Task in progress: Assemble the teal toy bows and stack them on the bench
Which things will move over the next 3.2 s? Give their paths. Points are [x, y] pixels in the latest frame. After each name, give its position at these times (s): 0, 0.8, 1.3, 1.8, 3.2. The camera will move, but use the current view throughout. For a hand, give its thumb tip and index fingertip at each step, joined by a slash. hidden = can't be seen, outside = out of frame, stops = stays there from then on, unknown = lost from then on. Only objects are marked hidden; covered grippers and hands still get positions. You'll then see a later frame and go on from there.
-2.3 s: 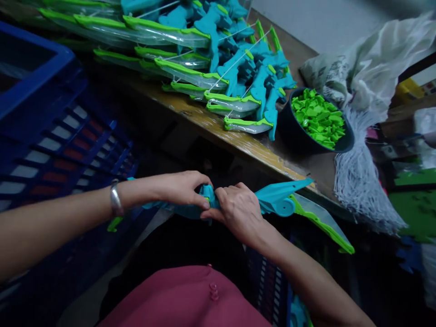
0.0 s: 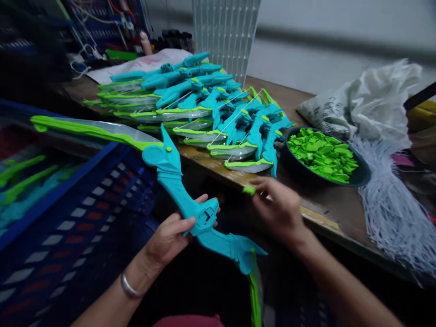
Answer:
teal and green toy bow: [201, 218] [197, 243] [193, 239] [193, 247] [233, 253]
small green plastic insert: [249, 191] [198, 243] [195, 244] [196, 250] [241, 260]
left hand: [196, 218]/[207, 196] [196, 252]/[205, 218] [201, 250]/[206, 220] [196, 255]/[203, 219] unknown
right hand: [258, 187]/[257, 191] [211, 255]/[199, 242] [203, 251]/[196, 242] [202, 257]/[201, 249] [251, 273]/[251, 247]

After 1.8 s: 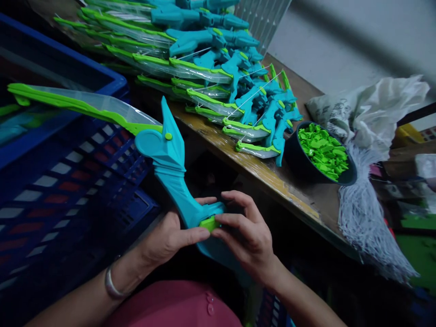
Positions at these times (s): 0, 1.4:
teal and green toy bow: [204, 221] [244, 229]
small green plastic insert: [210, 223] [250, 236]
right hand: [215, 231]/[216, 223] [259, 247]/[260, 226]

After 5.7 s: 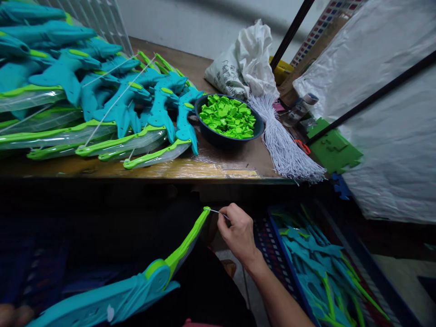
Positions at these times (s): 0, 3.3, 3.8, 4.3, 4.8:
white bowstring: [218, 213] hidden hidden hidden outside

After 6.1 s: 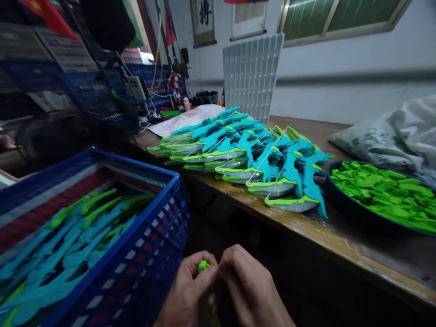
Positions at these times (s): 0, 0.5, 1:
teal and green toy bow: [206, 295] [201, 284] [202, 294]
left hand: [217, 263]/[215, 275] [209, 269]/[213, 273] [212, 271]/[212, 276]

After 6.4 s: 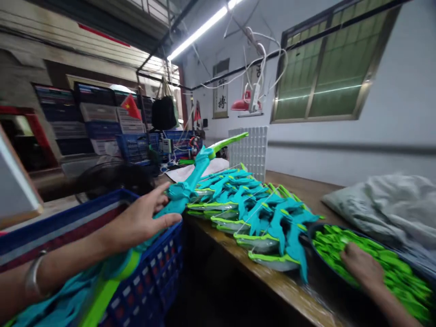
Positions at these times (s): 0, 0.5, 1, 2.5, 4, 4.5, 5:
teal and green toy bow: hidden [259, 273] outside outside outside [243, 300] [228, 244]
right hand: [346, 245]/[351, 256] outside outside outside outside [330, 254]/[335, 254] [343, 261]/[343, 259]

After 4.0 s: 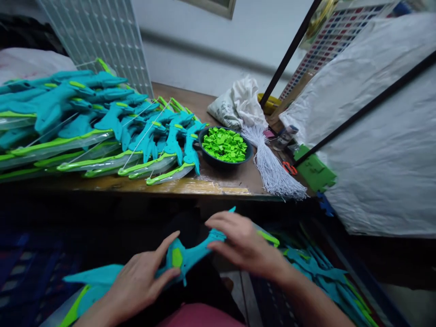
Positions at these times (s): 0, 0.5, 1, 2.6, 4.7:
teal and green toy bow: [178, 260] [140, 233] [89, 196] [142, 247] [158, 270]
small green plastic insert: hidden hidden hidden [153, 246] [158, 279]
right hand: [210, 244]/[206, 225] [211, 148]/[214, 147] [218, 149]/[218, 148] [147, 254]/[145, 225] [242, 192]/[241, 194]

